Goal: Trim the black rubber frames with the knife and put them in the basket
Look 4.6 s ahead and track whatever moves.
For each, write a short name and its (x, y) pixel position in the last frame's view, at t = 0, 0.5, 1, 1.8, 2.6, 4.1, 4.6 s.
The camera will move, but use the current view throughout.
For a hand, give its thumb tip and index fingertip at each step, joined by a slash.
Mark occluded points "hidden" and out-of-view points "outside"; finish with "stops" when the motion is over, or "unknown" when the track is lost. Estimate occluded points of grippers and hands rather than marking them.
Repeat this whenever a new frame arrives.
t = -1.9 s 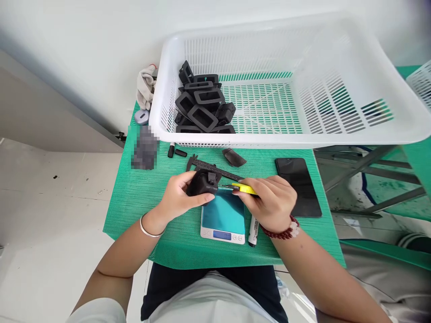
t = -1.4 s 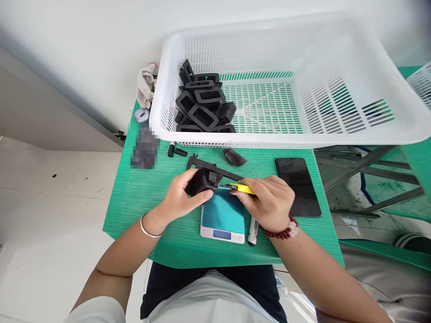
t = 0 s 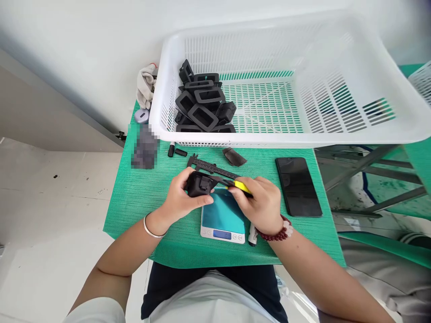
black rubber frame: (200, 184) (202, 183) (178, 169) (163, 161) (188, 185) stops
yellow utility knife: (241, 187) (243, 187) (250, 170) (256, 174) stops
black caliper: (221, 171) (221, 171) (221, 171) (227, 164) (220, 191) stops
left hand: (214, 199)/(203, 184) (212, 196)/(206, 181) (166, 153)/(185, 161) (147, 145)/(169, 144) (173, 160)/(196, 171) (178, 156)/(198, 178) (177, 155)/(195, 176)
right hand: (229, 186)/(233, 187) (228, 186)/(234, 185) (241, 170)/(249, 159) (244, 168)/(241, 168) (224, 198)/(236, 184) (220, 193)/(233, 185) (219, 195)/(231, 186)

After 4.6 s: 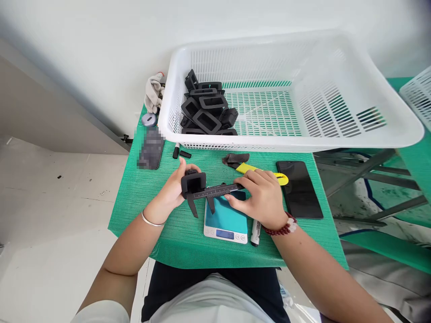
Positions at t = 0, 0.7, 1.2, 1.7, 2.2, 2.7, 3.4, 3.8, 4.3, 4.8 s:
black rubber frame: (193, 183) (195, 170) (204, 168) (205, 170) (197, 164) (206, 172) (203, 168) (205, 171) (197, 169) (197, 173)
black caliper: (221, 189) (229, 181) (226, 181) (225, 181) (236, 162) (239, 171) (240, 169) (241, 169) (244, 163) (242, 172)
left hand: (184, 155)/(200, 175) (186, 160)/(194, 156) (188, 163)/(197, 158) (173, 162)/(197, 162) (187, 172)/(187, 162) (206, 189)/(199, 164) (201, 183)/(194, 160) (205, 192)/(195, 160) (175, 159)/(207, 164) (168, 168)/(207, 169)
right hand: (222, 194)/(234, 186) (234, 183)/(242, 184) (239, 185)/(244, 175) (241, 184)/(242, 174) (244, 177)/(256, 168) (238, 181)/(250, 181) (244, 177)/(254, 178) (239, 180)/(257, 179) (248, 175)/(255, 169) (243, 179)/(258, 183)

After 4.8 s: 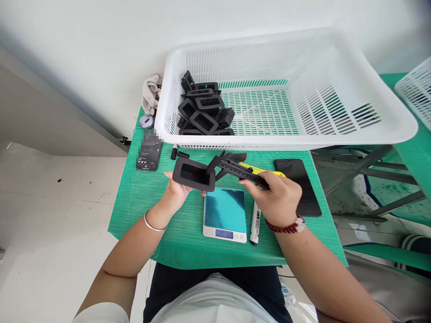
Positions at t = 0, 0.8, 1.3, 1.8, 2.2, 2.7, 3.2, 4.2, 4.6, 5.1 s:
black rubber frame: (194, 174) (200, 186) (212, 184) (220, 190) (215, 184) (178, 167) (186, 173) (205, 174) (206, 175) (208, 177)
black caliper: (240, 171) (238, 177) (251, 166) (240, 175) (255, 159) (222, 169) (223, 172) stops
dark piece of sandpaper: (238, 157) (238, 157) (238, 157) (238, 157) (238, 157) (238, 157) (231, 157) (228, 193) (220, 182) (219, 181)
left hand: (165, 170)/(205, 169) (193, 166)/(205, 196) (196, 171)/(216, 182) (210, 187)/(220, 178) (204, 180)/(209, 179) (164, 156)/(181, 158) (171, 156)/(195, 166) (200, 169)/(201, 162) (200, 173)/(203, 166) (210, 180)/(207, 169)
right hand: (240, 178)/(255, 182) (243, 181)/(259, 189) (253, 178)/(262, 183) (238, 181)/(256, 188) (251, 171)/(260, 174) (233, 174)/(228, 167) (244, 165)/(233, 161) (234, 193)/(242, 181) (219, 179)/(226, 166) (221, 181)/(221, 185)

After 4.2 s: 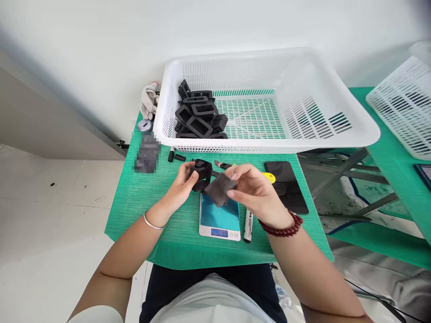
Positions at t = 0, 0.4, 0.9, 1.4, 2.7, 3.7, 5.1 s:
dark piece of sandpaper: (220, 188) (214, 181) (213, 182) (216, 180) (217, 178) (215, 181) (210, 180)
left hand: (196, 170)/(197, 164) (196, 174)/(199, 168) (205, 180)/(203, 171) (212, 184)/(209, 176) (211, 183)/(204, 172) (211, 182)/(206, 172) (199, 178)/(200, 168)
right hand: (227, 190)/(234, 180) (213, 179)/(220, 167) (216, 182)/(215, 185) (222, 174)/(221, 181) (220, 178)/(217, 181) (218, 175)/(218, 183) (215, 178)/(213, 179)

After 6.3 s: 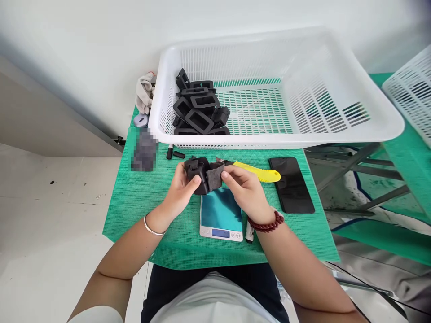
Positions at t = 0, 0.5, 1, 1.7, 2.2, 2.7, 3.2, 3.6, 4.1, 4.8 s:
black rubber frame: (197, 174) (204, 178) (198, 187) (197, 187) (195, 187) (195, 185) (199, 187) (196, 175) (193, 183) (195, 184)
dark piece of sandpaper: (215, 177) (226, 172) (216, 194) (213, 195) (215, 186) (217, 185) (221, 191) (218, 187) (213, 186) (209, 193)
left hand: (198, 176)/(197, 165) (208, 186)/(207, 160) (207, 189)/(211, 177) (198, 179)/(205, 175) (196, 175)/(203, 175) (196, 174)/(202, 174) (205, 194)/(198, 175) (199, 184)/(184, 163) (198, 188)/(197, 172) (199, 187)/(195, 173)
right hand: (221, 172)/(217, 176) (232, 170)/(228, 172) (215, 186)/(213, 188) (216, 187)/(216, 192) (216, 184)/(213, 182) (222, 178)/(219, 178) (218, 186)/(216, 185) (220, 183)/(217, 183) (219, 179)/(214, 180) (210, 189)/(209, 185)

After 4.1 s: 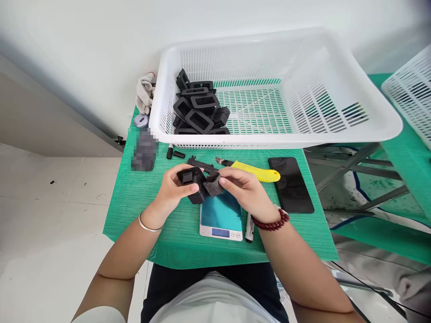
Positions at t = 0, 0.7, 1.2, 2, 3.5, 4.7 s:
black rubber frame: (193, 183) (195, 184) (204, 180) (203, 176) (196, 170) (211, 183)
dark piece of sandpaper: (213, 186) (209, 193) (219, 185) (215, 184) (211, 178) (222, 174)
left hand: (198, 187)/(197, 172) (199, 186)/(195, 173) (212, 190)/(203, 175) (205, 184)/(203, 167) (197, 173)/(197, 160) (213, 186)/(213, 172)
right hand: (219, 179)/(214, 180) (210, 188)/(209, 185) (219, 176)/(220, 184) (214, 181)/(214, 185) (214, 175)/(214, 185) (223, 170)/(220, 177)

